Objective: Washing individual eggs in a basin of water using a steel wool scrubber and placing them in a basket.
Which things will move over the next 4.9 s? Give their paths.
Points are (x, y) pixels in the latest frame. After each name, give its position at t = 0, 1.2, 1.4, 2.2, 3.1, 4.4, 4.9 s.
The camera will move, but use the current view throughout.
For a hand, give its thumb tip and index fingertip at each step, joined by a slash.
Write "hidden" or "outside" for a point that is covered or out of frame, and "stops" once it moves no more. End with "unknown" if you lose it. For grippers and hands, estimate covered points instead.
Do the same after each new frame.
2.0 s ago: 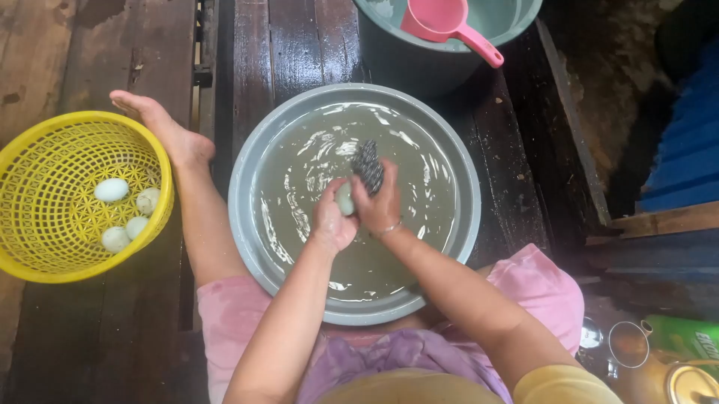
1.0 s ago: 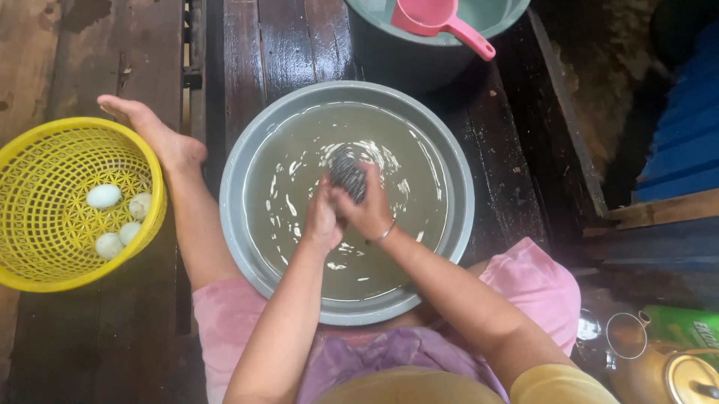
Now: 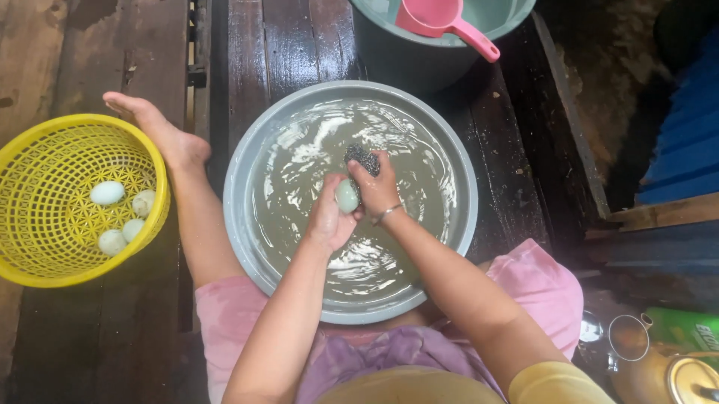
pale green duck egg: (347, 195) (343, 207) (352, 209) (333, 226) (317, 150) (329, 160) (328, 158)
steel wool scrubber: (363, 160) (355, 174) (363, 165) (373, 229) (351, 152) (342, 123) (324, 132)
left hand: (333, 170)/(347, 179) (335, 179)/(346, 190) (343, 186)/(354, 193) (346, 214)/(329, 210) (306, 126)/(306, 141) (317, 141)/(327, 142) (314, 140)/(319, 138)
right hand: (349, 164)/(363, 155) (341, 188)/(362, 164) (348, 179)/(366, 160) (380, 245)/(379, 220) (349, 173)/(356, 149) (331, 126)/(344, 118) (315, 147)/(329, 121)

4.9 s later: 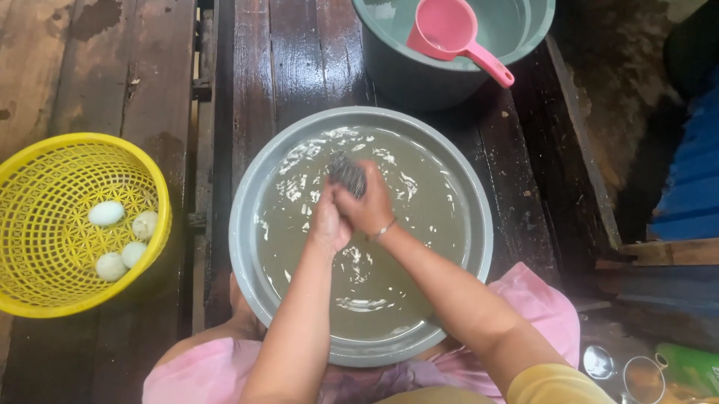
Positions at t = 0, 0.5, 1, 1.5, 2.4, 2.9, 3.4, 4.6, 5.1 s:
steel wool scrubber: (346, 175) (365, 167) (360, 167) (350, 175) (358, 168) (356, 164) (366, 162) (351, 174) (353, 174)
right hand: (337, 190)/(352, 164) (353, 176)/(372, 157) (343, 176)/(367, 155) (333, 184)/(352, 162) (345, 178)/(366, 159) (344, 175)/(361, 155) (351, 170)/(370, 155) (343, 187)/(359, 165) (346, 180)/(360, 167)

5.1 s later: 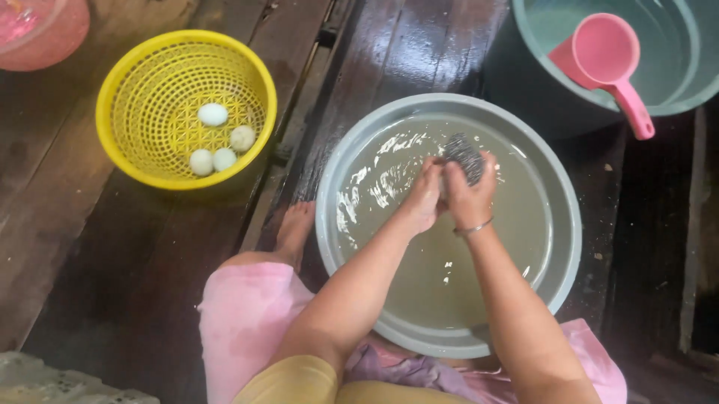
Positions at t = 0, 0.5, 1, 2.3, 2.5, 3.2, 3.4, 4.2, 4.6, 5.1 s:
pale green duck egg: (431, 180) (435, 179) (438, 183) (441, 180) (442, 183) (445, 195) (442, 193) (431, 185) (450, 186) (433, 173)
steel wool scrubber: (463, 158) (464, 158) (465, 152) (471, 153) (455, 162) (476, 167) (455, 176) (461, 152) (479, 152) (476, 160)
left hand: (443, 159)/(447, 160) (433, 157)/(440, 160) (436, 157)/(443, 162) (435, 155)/(441, 165) (433, 152)/(441, 162) (441, 172)/(448, 178) (428, 176)/(440, 176) (433, 161)/(446, 169) (447, 159)/(457, 173) (429, 149)/(438, 157)
right hand: (454, 162)/(473, 154) (449, 166)/(473, 152) (453, 158)/(472, 149) (460, 151)/(473, 153) (448, 158)/(472, 151) (467, 165)/(482, 166) (469, 165)/(485, 167) (450, 152)/(464, 150) (465, 150)/(482, 150) (454, 167)/(475, 155)

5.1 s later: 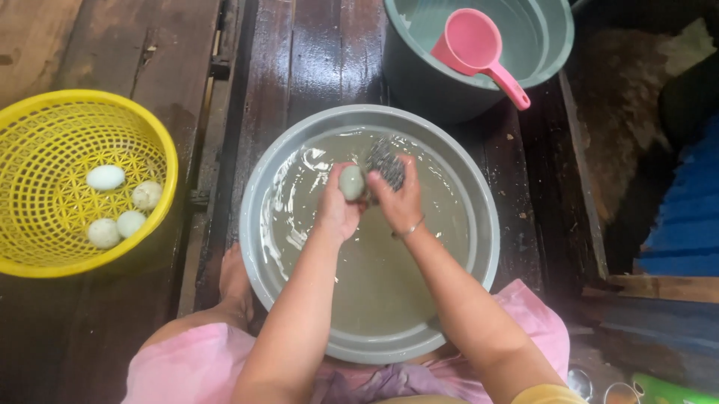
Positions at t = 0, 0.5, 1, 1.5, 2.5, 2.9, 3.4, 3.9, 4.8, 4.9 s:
pale green duck egg: (352, 183) (357, 195) (365, 192) (365, 193) (366, 196) (356, 187) (357, 189) (358, 192) (360, 192) (352, 191)
steel wool scrubber: (385, 164) (370, 168) (387, 158) (367, 170) (387, 158) (390, 165) (365, 173) (382, 159) (383, 170) (385, 172)
left hand: (342, 161)/(354, 167) (347, 164)/(359, 169) (354, 168)/(363, 172) (345, 169)/(360, 176) (359, 174)/(367, 179) (343, 165)/(359, 172) (341, 171)/(359, 177) (345, 170)/(359, 175) (355, 170)/(354, 171) (351, 167)/(345, 171)
right hand: (366, 175)/(385, 160) (358, 175)/(380, 161) (374, 163)/(390, 158) (374, 162)/(389, 156) (379, 165)/(395, 158) (377, 170)/(395, 160) (352, 181)/(376, 165) (372, 167)/(391, 160) (371, 180)/(390, 166) (369, 182)/(393, 170)

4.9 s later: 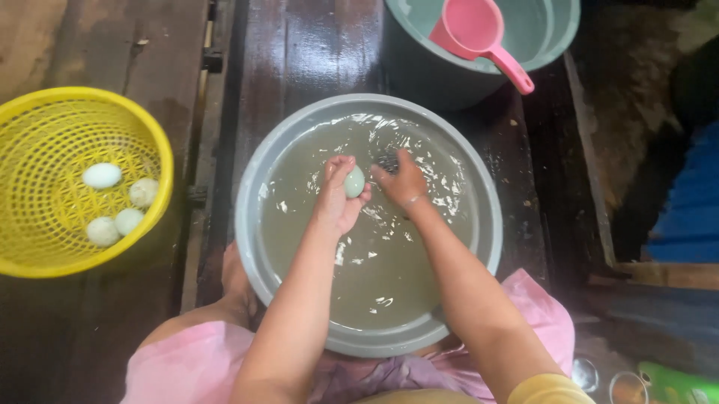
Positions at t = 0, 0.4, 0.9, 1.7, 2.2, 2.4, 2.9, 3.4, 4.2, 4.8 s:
pale green duck egg: (353, 181) (369, 198) (366, 195) (361, 190) (363, 188) (364, 188) (359, 180) (360, 182) (360, 185) (374, 194)
steel wool scrubber: (386, 160) (381, 174) (377, 174) (375, 150) (371, 164) (382, 149) (392, 150) (363, 168) (388, 168) (387, 169)
left hand: (351, 155)/(345, 160) (349, 173)/(368, 178) (351, 152)/(381, 166) (322, 156)/(359, 164) (325, 150)/(359, 158) (332, 154)/(363, 162) (356, 161)/(352, 162) (332, 151)/(361, 158) (352, 169)/(354, 164) (363, 173)/(369, 179)
right hand: (371, 171)/(395, 158) (369, 177)/(382, 170) (368, 184)/(390, 165) (365, 162)/(383, 145) (367, 163)/(385, 148) (372, 157)/(387, 145) (375, 154)/(393, 148) (366, 160)/(383, 151) (380, 178)/(397, 167) (375, 169)/(389, 168)

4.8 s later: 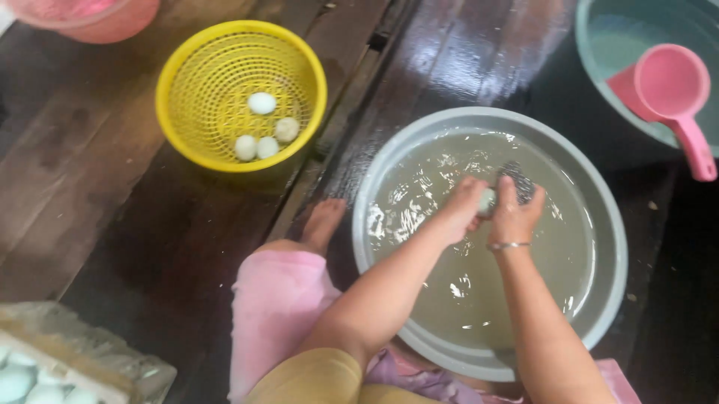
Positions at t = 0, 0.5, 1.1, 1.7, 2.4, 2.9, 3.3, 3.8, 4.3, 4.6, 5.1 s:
pale green duck egg: (485, 202) hidden hidden (481, 218) (459, 198) (478, 210) (480, 212) (483, 215) (478, 212) (469, 203) (484, 214)
steel wool scrubber: (516, 182) (515, 194) (494, 176) (502, 185) (503, 197) (501, 180) (484, 186) (509, 179) (504, 179) (505, 181) (510, 185)
left hand: (484, 179)/(485, 186) (490, 192)/(494, 191) (476, 189)/(483, 200) (477, 201)/(484, 206) (447, 166)/(460, 182) (459, 171)/(487, 186) (464, 172)/(479, 197) (461, 174)/(491, 195) (461, 171)/(492, 188) (477, 218)/(468, 189) (493, 232)/(489, 206)
right hand: (504, 177)/(518, 182) (498, 201)/(527, 192) (505, 182)/(486, 185) (494, 197)/(503, 188) (486, 208)/(503, 197) (486, 184)/(506, 180) (481, 186)/(507, 178) (492, 183)/(513, 179) (487, 186)/(513, 173) (491, 195)/(517, 184) (493, 185)/(510, 189)

